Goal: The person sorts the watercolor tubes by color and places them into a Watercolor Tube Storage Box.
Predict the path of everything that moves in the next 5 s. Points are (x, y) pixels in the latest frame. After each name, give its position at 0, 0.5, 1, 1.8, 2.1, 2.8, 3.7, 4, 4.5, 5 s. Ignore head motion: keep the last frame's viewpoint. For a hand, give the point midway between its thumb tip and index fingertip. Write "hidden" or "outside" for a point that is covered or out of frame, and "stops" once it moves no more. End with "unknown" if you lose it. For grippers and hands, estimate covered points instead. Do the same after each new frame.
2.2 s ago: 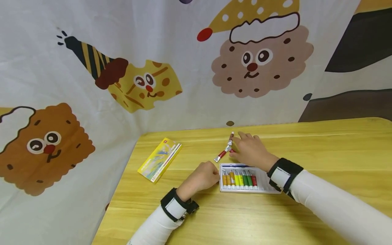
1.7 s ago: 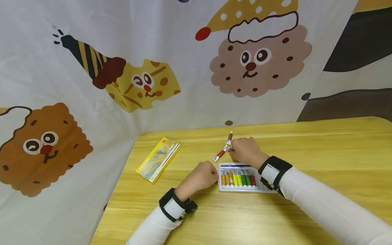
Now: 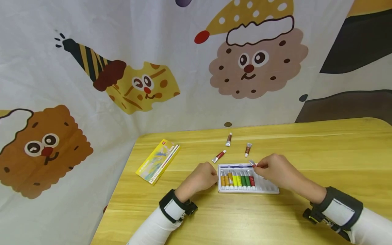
red paint tube: (257, 165) (256, 177) (257, 181) stops
right hand: (257, 174) (258, 183) (257, 182) (262, 186) (261, 187) (261, 186) (259, 182) (252, 173) (235, 156) (224, 155)

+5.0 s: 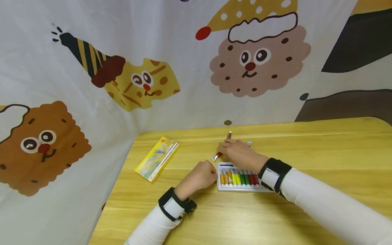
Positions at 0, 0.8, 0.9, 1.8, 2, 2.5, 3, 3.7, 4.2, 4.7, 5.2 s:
red paint tube: (218, 154) (224, 147) (226, 145) (257, 154) (260, 163) (262, 174) (261, 177) stops
right hand: (224, 153) (228, 151) (229, 147) (257, 158) (260, 166) (263, 177) (261, 178) (265, 185) stops

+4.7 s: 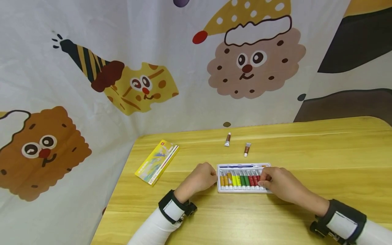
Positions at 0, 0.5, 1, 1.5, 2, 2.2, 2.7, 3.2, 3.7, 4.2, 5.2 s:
reddish-brown paint tube: (247, 150) (247, 150) (247, 150) (247, 150) (247, 149) (245, 148) (253, 146) (256, 151) (264, 166) (265, 176) (264, 179)
right hand: (263, 186) (263, 185) (251, 161) (247, 146) (251, 155) (251, 155) (257, 151) (261, 158) (268, 174) (270, 184) (270, 186)

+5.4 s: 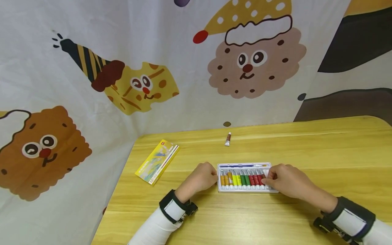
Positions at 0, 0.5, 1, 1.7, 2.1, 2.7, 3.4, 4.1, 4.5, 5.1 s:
dark brown paint tube: (228, 139) (228, 139) (228, 139) (228, 139) (228, 139) (228, 139) (233, 140) (238, 141) (244, 138) (263, 137)
right hand: (270, 185) (269, 186) (270, 185) (270, 186) (269, 185) (248, 157) (231, 147) (245, 145) (251, 142) (264, 142)

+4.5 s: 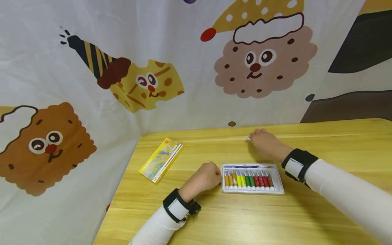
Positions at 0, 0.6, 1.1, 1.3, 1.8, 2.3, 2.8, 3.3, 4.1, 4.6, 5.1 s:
dark brown paint tube: (249, 138) (269, 138) (276, 161) (276, 170) (277, 178) (275, 180) (276, 181) (276, 181) stops
right hand: (257, 143) (271, 143) (275, 164) (276, 172) (276, 180) (277, 182) (278, 185) (278, 184) (287, 176) (287, 184) (286, 185)

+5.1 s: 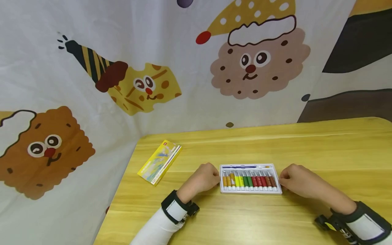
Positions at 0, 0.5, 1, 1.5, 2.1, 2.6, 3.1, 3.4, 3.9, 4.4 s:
red paint tube: (259, 181) (259, 181) (259, 181) (259, 181) (259, 181) (259, 181) (265, 179) (268, 178) (272, 174) (272, 175)
red paint tube: (263, 181) (263, 181) (263, 181) (263, 181) (263, 181) (263, 181) (270, 179) (272, 178) (276, 174) (277, 175)
reddish-brown paint tube: (268, 181) (268, 181) (268, 181) (268, 181) (268, 181) (268, 181) (275, 179) (277, 178) (281, 174) (281, 175)
dark brown paint tube: (273, 181) (273, 181) (273, 181) (273, 181) (273, 181) (273, 181) (280, 179) (282, 178) (285, 174) (285, 175)
white plastic paint tray: (251, 179) (251, 179) (251, 179) (251, 179) (251, 179) (251, 179) (257, 177) (259, 176) (263, 172) (263, 172)
yellow watercolor box: (159, 162) (159, 162) (159, 162) (160, 161) (169, 163) (171, 166) (172, 167) (175, 168) (186, 171) (198, 173)
left hand: (221, 182) (213, 177) (172, 166) (157, 173) (161, 172) (161, 166) (150, 173) (152, 173) (166, 171) (177, 172)
right hand: (283, 184) (283, 185) (286, 185) (287, 184) (288, 185) (287, 184) (287, 181) (289, 179) (294, 177) (292, 175)

